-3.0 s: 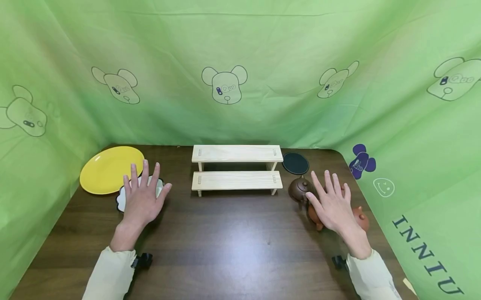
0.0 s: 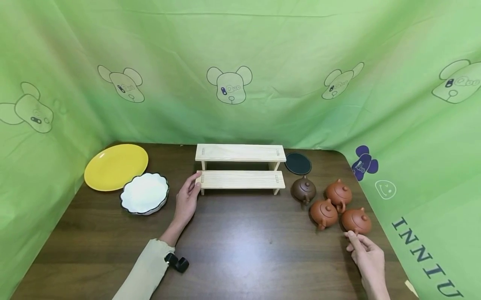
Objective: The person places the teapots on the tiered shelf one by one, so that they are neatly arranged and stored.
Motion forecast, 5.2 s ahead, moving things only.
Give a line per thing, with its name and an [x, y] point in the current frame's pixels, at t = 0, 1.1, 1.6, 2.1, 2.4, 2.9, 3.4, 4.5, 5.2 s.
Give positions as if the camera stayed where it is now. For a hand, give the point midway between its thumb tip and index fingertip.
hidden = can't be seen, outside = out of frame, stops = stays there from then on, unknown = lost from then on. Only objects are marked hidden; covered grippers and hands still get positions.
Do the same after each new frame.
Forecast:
reddish-brown clay teapot: [356, 221] [357, 221] [362, 221] [369, 218] [365, 210] [342, 193] [310, 179] [268, 163] [245, 156]
right hand: [354, 235] [357, 232] [362, 232] [369, 228] [365, 222] [343, 206] [312, 195] [268, 177] [243, 169]

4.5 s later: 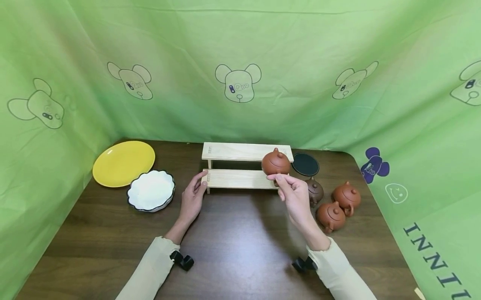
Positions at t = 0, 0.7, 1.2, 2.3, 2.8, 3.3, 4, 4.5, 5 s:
reddish-brown clay teapot: [276, 164] [252, 156] [241, 153] [228, 146] stops
right hand: [275, 178] [249, 169] [238, 166] [224, 158] [223, 157] [227, 159] [241, 161] [256, 163] [277, 168]

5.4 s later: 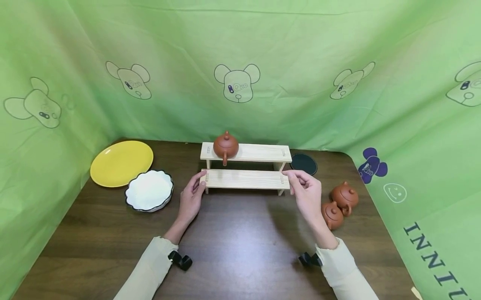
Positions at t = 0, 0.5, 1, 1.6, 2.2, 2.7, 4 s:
right hand: [289, 173] [307, 182] [323, 189] [337, 194] [349, 198] [360, 202] [351, 207]

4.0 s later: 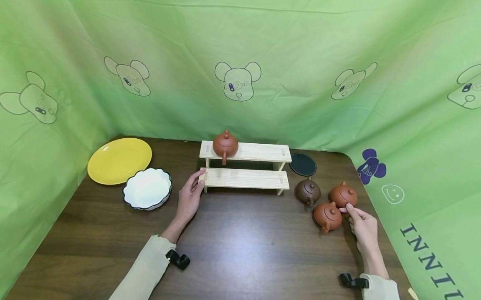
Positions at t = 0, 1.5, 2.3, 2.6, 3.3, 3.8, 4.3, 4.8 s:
reddish-brown clay teapot: [343, 196] [356, 190] [350, 186] [346, 184] [322, 176] [305, 170] [294, 162] [284, 154]
right hand: [350, 208] [361, 200] [355, 198] [351, 197] [327, 191] [310, 184] [298, 174] [287, 165]

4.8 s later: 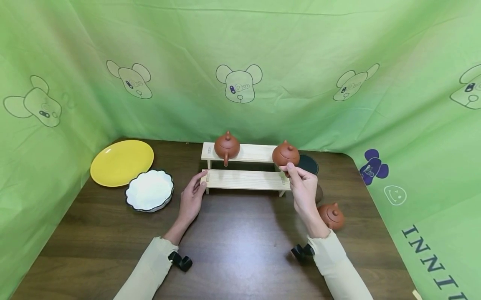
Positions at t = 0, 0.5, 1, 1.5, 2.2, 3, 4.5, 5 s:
reddish-brown clay teapot: [286, 156] [279, 152] [274, 151] stops
right hand: [289, 167] [281, 162] [276, 159] [272, 158] [272, 159] [280, 161] [317, 190] [334, 202]

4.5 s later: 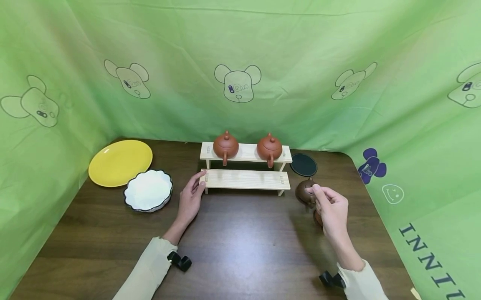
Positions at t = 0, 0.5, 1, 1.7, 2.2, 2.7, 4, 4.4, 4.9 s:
reddish-brown clay teapot: [320, 218] [320, 218] [320, 218] [320, 218] [320, 218] [326, 216] [329, 218] [337, 214] [330, 207]
right hand: [316, 189] [332, 202] [340, 213] [347, 224] [337, 233] [331, 232] [342, 232] [348, 230] [341, 222]

